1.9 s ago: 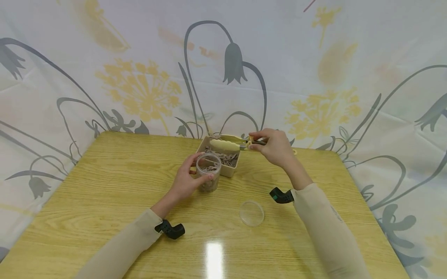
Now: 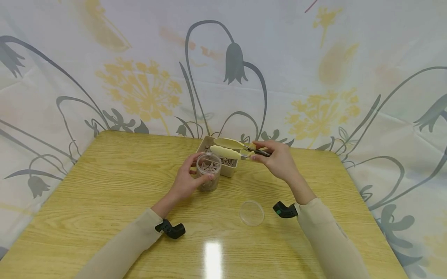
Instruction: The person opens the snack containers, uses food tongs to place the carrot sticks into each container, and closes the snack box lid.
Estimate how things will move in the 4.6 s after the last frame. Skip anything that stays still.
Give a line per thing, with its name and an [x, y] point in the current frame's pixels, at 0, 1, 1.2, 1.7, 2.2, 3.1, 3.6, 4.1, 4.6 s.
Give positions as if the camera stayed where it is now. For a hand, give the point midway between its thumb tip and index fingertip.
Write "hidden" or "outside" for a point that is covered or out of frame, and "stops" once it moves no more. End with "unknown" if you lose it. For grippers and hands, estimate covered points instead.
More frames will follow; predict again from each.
yellow-tipped metal tongs: [247, 152] [234, 154] [234, 154] [242, 149] [249, 142] [245, 158] [246, 160] [258, 157] [280, 169]
bunch of brownish sticks: hidden hidden hidden [212, 147] [215, 138] [207, 156] hidden hidden hidden
right hand: [252, 151] [232, 151] [233, 152] [243, 147] [251, 141] [250, 156] [251, 157] [265, 155] [287, 168]

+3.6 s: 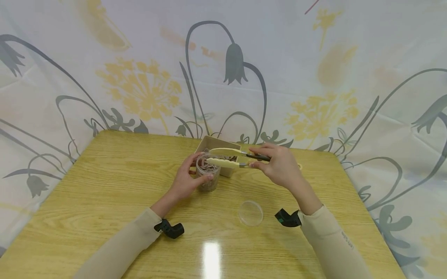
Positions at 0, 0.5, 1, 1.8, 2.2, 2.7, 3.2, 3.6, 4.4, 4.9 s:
yellow-tipped metal tongs: [246, 160] [258, 157] [279, 170] [281, 178] stops
clear round lid: [251, 213] [251, 213] [251, 213] [251, 213] [251, 213] [251, 213] [251, 213] [251, 212] [249, 193] [247, 178]
left hand: [210, 163] [210, 164] [210, 164] [209, 164] [210, 164] [210, 164] [210, 164] [210, 164] [212, 167] [215, 172]
right hand: [251, 157] [265, 155] [287, 169] [293, 173] [296, 173] [266, 192] [248, 204] [247, 207] [251, 189] [249, 176]

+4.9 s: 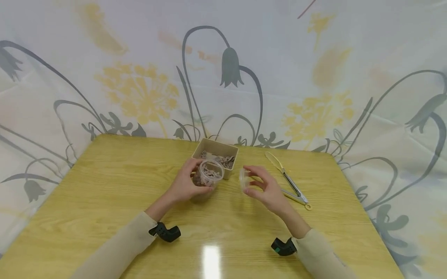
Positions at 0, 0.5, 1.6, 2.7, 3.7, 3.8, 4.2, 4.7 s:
clear plastic jar: [208, 174] [211, 186] [212, 187] [213, 189] [215, 186] [215, 187] [216, 189] [218, 185]
clear round lid: [244, 180] [227, 182] [224, 184] [224, 187] [227, 184] [227, 185] [226, 185] [226, 181]
left hand: [213, 174] [219, 186] [220, 187] [220, 189] [224, 187] [224, 188] [226, 190] [225, 186]
right hand: [246, 177] [230, 179] [228, 183] [228, 185] [229, 182] [229, 184] [228, 181] [233, 174]

